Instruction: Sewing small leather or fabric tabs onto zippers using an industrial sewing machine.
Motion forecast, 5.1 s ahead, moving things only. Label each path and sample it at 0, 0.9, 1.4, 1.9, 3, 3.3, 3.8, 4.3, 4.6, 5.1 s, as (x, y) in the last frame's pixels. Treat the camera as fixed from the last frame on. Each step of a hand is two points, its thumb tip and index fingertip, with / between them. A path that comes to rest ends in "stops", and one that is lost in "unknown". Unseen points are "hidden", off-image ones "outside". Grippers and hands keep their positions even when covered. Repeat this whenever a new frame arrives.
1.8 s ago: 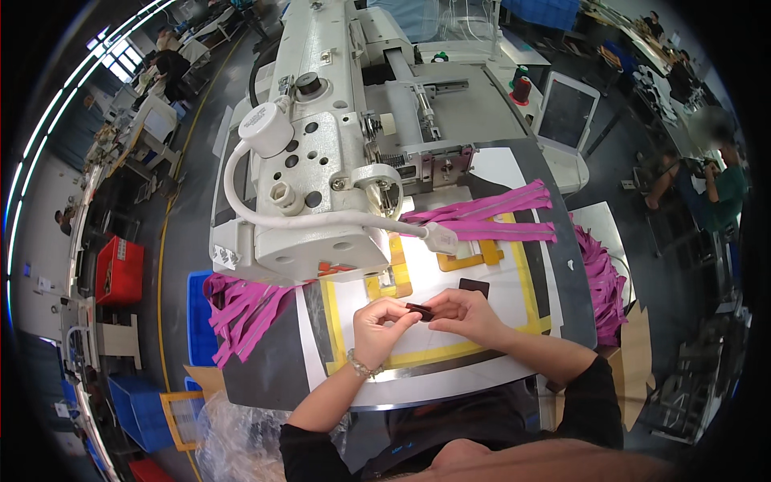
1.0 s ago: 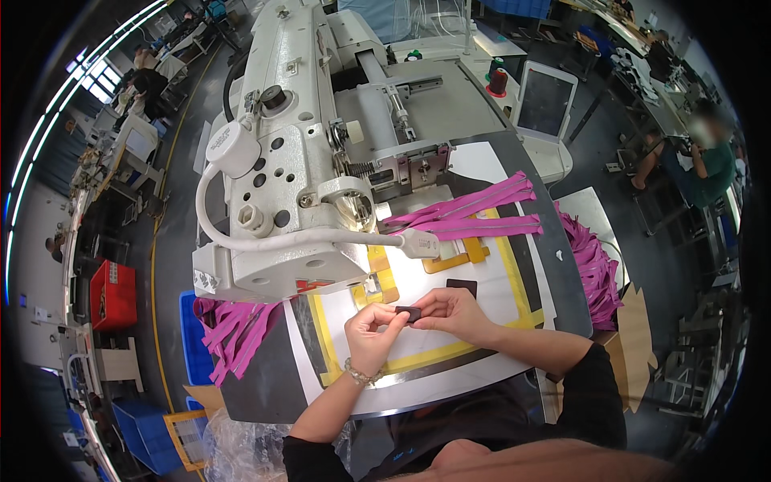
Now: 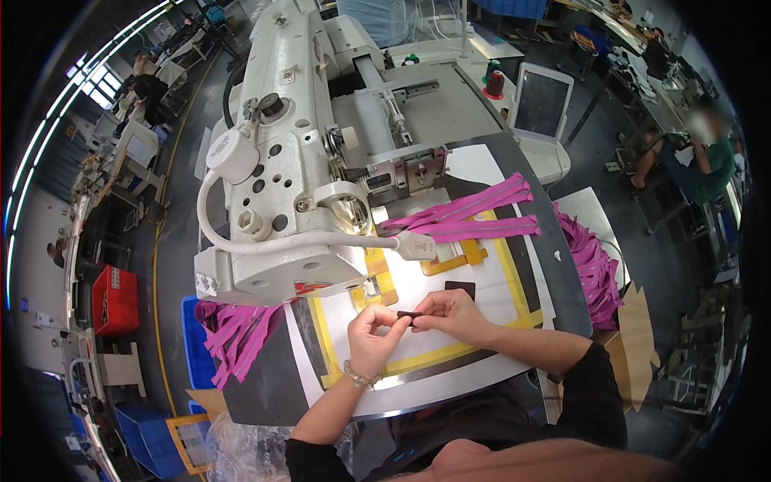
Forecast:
small dark leather tab: (408, 316) (409, 316) (411, 320) (408, 323) (405, 327) (375, 288) stops
left hand: (403, 319)/(394, 324) (405, 318)/(396, 330) (406, 322)/(394, 334) (413, 334)/(408, 338) (399, 321)/(395, 337) (372, 301)/(363, 306) (378, 309)/(369, 290) (372, 314)/(368, 292) (370, 316)/(367, 294) (367, 317)/(360, 305)
right hand: (417, 324)/(414, 319) (417, 320)/(415, 318) (417, 324)/(415, 323) (419, 330)/(426, 334) (411, 331)/(422, 334) (379, 291)/(391, 298) (375, 287)/(387, 292) (402, 295)/(385, 289) (405, 298)/(384, 291) (405, 298)/(392, 289)

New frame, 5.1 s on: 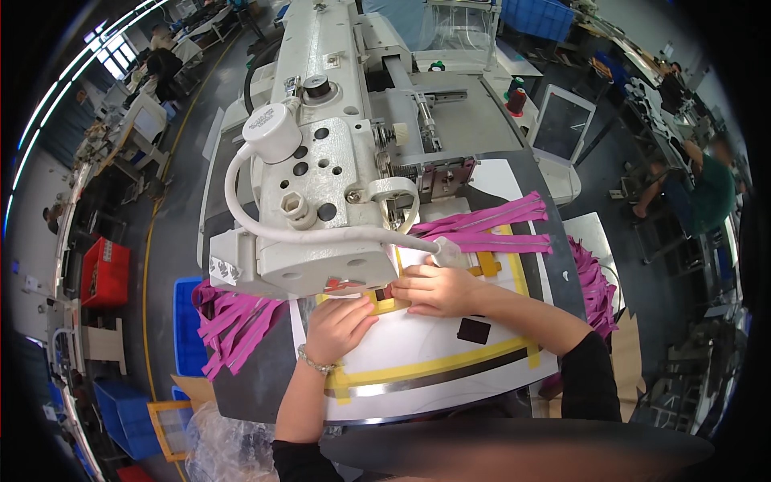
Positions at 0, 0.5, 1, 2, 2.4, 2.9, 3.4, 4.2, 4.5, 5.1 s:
pink zipper: (484, 243) (485, 246) (462, 280) (461, 266) (463, 267) (465, 265) (467, 264) (477, 274) stops
left hand: (375, 319)/(369, 307) (376, 318)/(370, 311) (414, 337)/(408, 303) (421, 340)/(410, 301) (421, 343)/(417, 310) (414, 357)/(420, 344) (417, 345)/(415, 323) (420, 358)/(410, 326) stops
right hand: (414, 303)/(402, 293) (457, 251)/(460, 237) (437, 283)/(436, 280) (516, 249)/(502, 213) (528, 265)/(512, 227) (406, 269)/(406, 258) (430, 296)/(414, 287) (438, 305)/(417, 294) stops

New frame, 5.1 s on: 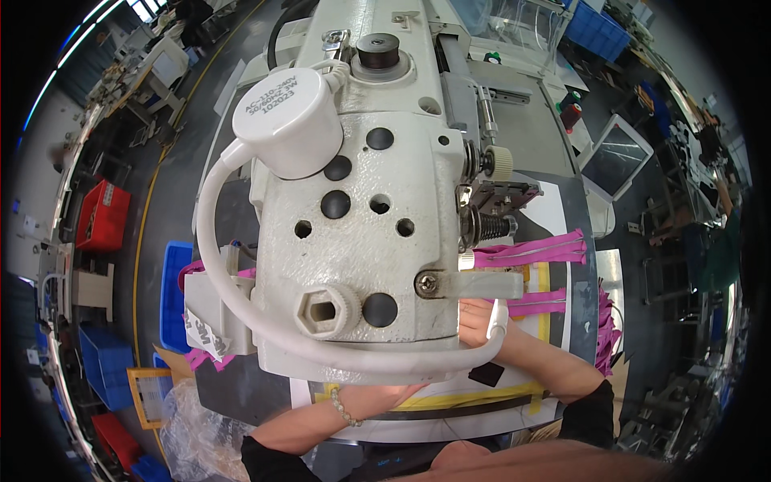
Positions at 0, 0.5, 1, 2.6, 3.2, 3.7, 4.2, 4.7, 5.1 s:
pink zipper: (506, 306) (509, 303) (516, 304) (503, 306) (505, 304) (516, 303) (524, 305) (497, 305) (496, 304)
left hand: (427, 385)/(425, 346) (423, 385)/(427, 349) (420, 389)/(418, 358) (419, 394)/(413, 364) (421, 392)/(416, 363) (422, 393)/(415, 366) (419, 389)/(414, 360) (388, 346)/(384, 331) (384, 340)/(381, 330)

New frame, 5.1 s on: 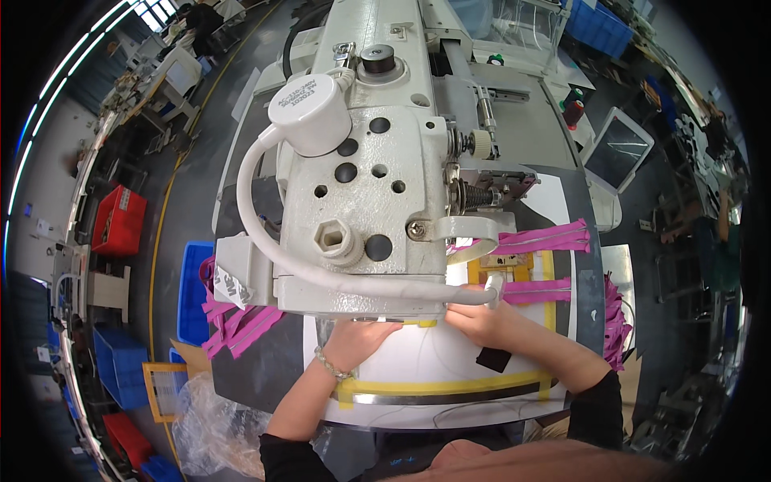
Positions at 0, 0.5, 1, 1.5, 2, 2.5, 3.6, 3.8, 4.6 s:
left hand: (396, 329)/(393, 318) (401, 325)/(403, 313) (402, 326)/(409, 308) (400, 326)/(413, 307) (399, 319)/(413, 302) (395, 324)/(397, 294) (391, 320)/(403, 297) stops
right hand: (454, 320)/(437, 311) (454, 316)/(437, 308) (457, 316)/(436, 310) (458, 317)/(436, 307) (445, 314)/(431, 303) (435, 318)/(423, 299) stops

